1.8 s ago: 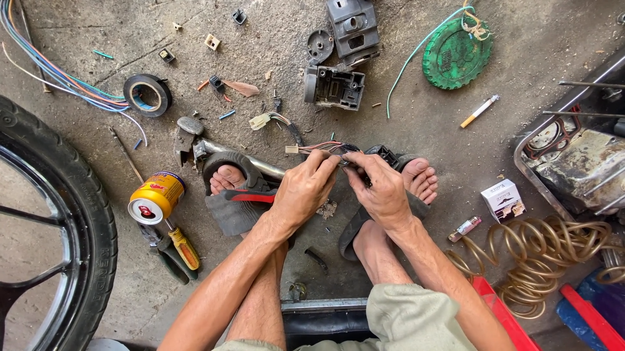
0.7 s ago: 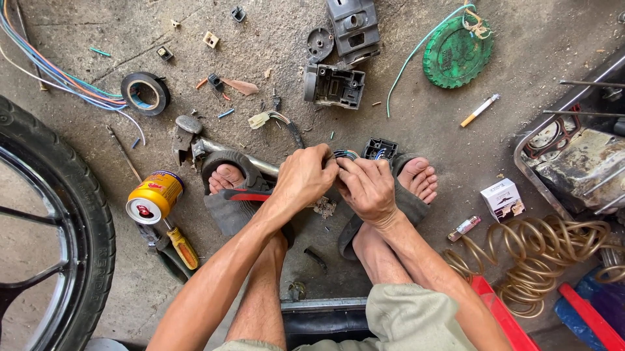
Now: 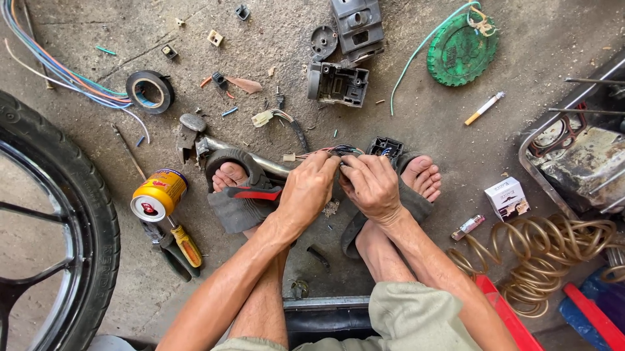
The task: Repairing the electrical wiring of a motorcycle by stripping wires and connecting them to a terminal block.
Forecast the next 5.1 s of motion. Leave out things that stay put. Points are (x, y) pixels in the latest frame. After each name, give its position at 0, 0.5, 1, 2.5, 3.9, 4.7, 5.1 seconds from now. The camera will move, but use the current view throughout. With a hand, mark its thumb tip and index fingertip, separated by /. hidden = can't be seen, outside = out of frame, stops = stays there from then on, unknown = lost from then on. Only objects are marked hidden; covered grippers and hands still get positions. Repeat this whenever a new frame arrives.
black switch housing with coloured wires: (382, 148) (386, 147) (390, 146) (393, 158) (391, 153) stops
left hand: (331, 171)/(339, 160) (342, 164)/(339, 163) (336, 170)/(337, 165) (357, 196)/(361, 185) (352, 184)/(354, 186) (345, 182)/(351, 183) (353, 181)/(355, 184)
right hand: (340, 166)/(342, 167) (357, 162)/(351, 162) (353, 167)/(349, 156) (363, 190)/(363, 193) (374, 176)/(361, 182) (372, 176)/(356, 182) (366, 186)/(366, 181)

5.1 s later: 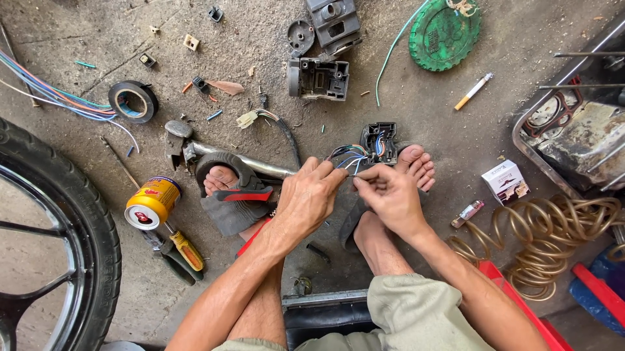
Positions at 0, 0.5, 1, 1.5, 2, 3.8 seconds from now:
black switch housing with coloured wires: (377, 145) (377, 143) (376, 147) (377, 135) (371, 129) (376, 142)
roll of black electrical tape: (133, 101) (133, 101) (133, 101) (133, 101) (133, 101) (261, 308)
left hand: (341, 177)/(344, 180) (335, 175)/(341, 177) (341, 182)/(339, 189) (334, 167)/(334, 166) (248, 130)/(247, 126) (248, 314)/(240, 284)
right hand: (356, 181)/(357, 175) (366, 171)/(350, 176) (359, 178)/(356, 175) (345, 162)/(344, 155) (337, 148)/(342, 148) (526, 308)/(521, 253)

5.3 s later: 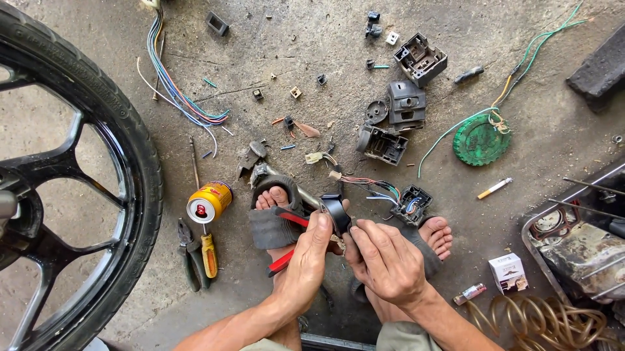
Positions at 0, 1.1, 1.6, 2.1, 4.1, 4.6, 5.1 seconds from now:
roll of black electrical tape: (336, 214) (331, 250) (333, 258) (324, 249) hidden (221, 161) (235, 123)
left hand: (324, 216)/(349, 203) (360, 272)/(340, 259) (348, 259)/(356, 267) (338, 251)/(345, 264) (292, 286)/(286, 288) (237, 161)/(225, 177) (292, 161)/(273, 135)
right hand: (345, 237)/(354, 227) (384, 230)/(352, 215) (372, 239)/(339, 223) (364, 245)/(356, 231) unknown

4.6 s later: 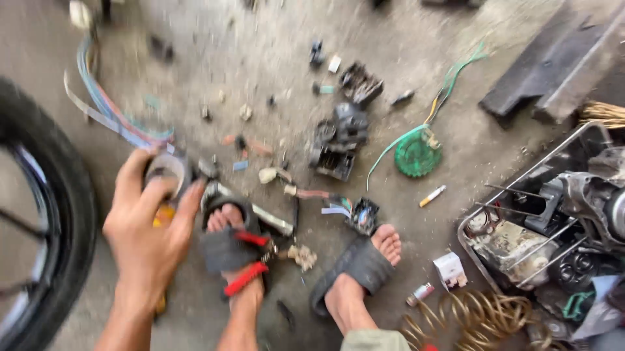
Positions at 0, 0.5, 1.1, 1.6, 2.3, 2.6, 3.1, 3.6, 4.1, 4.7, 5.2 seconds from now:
roll of black electrical tape: (167, 177) (182, 138) stops
strip of black tape: hidden hidden (361, 249) (323, 216) (322, 221) (331, 218) (333, 215) (335, 216) (333, 214) (330, 226) (328, 222)
left hand: (183, 176)/(170, 194) (243, 174)/(222, 149) (358, 255)/(364, 239) (326, 222)/(325, 215) (329, 214)/(327, 211) (336, 213)/(334, 210) (336, 214)/(337, 211) (337, 210)/(337, 209) (335, 206)/(335, 211) (335, 225)/(329, 222) (337, 208)/(332, 207)

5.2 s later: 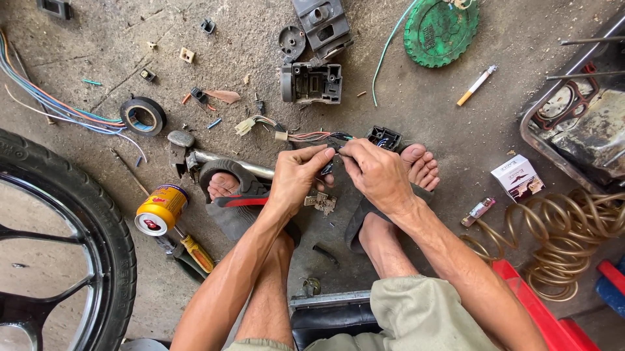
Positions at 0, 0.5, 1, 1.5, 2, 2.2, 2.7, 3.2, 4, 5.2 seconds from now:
black switch housing with coloured wires: (381, 138) (379, 143) (382, 138) (385, 140) (379, 144) (376, 144) (379, 143) (378, 145) (367, 153) (374, 145)
strip of black tape: (328, 167) (328, 166) (327, 166) (327, 165) (324, 167) (325, 161) (334, 153) hidden hidden hidden
left hand: (334, 149)/(333, 146) (336, 148)/(334, 155) (323, 158)/(334, 143) (331, 173)/(329, 175) (316, 176)/(314, 180) (322, 166)/(322, 170) (330, 150)/(333, 149) (328, 161)/(333, 158) (310, 179)/(309, 178) (312, 174)/(318, 169)
right hand: (344, 155)/(343, 155) (341, 159)/(338, 155) (343, 151)/(340, 149) (340, 154)/(340, 152) (338, 160)/(339, 160) (337, 162)/(340, 163) (342, 162)/(339, 160) (342, 162)/(340, 159) (331, 173)/(328, 169) (335, 154)/(331, 155)

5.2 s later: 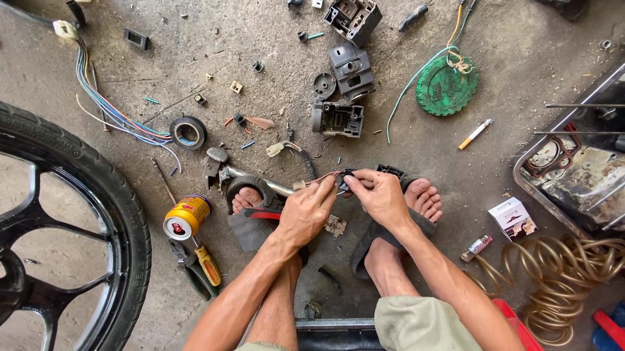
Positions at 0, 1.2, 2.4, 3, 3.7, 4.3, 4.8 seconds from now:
left hand: (329, 193)/(335, 190) (334, 191)/(341, 186) (343, 187)/(343, 187) (337, 188)/(339, 190) (333, 193)/(338, 190) (335, 192)/(344, 185) (341, 190)/(339, 196)
right hand: (350, 178)/(346, 179) (353, 190)/(342, 184) (360, 185)/(357, 178) (349, 191)/(343, 187) (353, 181)/(351, 178) (357, 191)/(354, 186) (354, 188)/(349, 182)

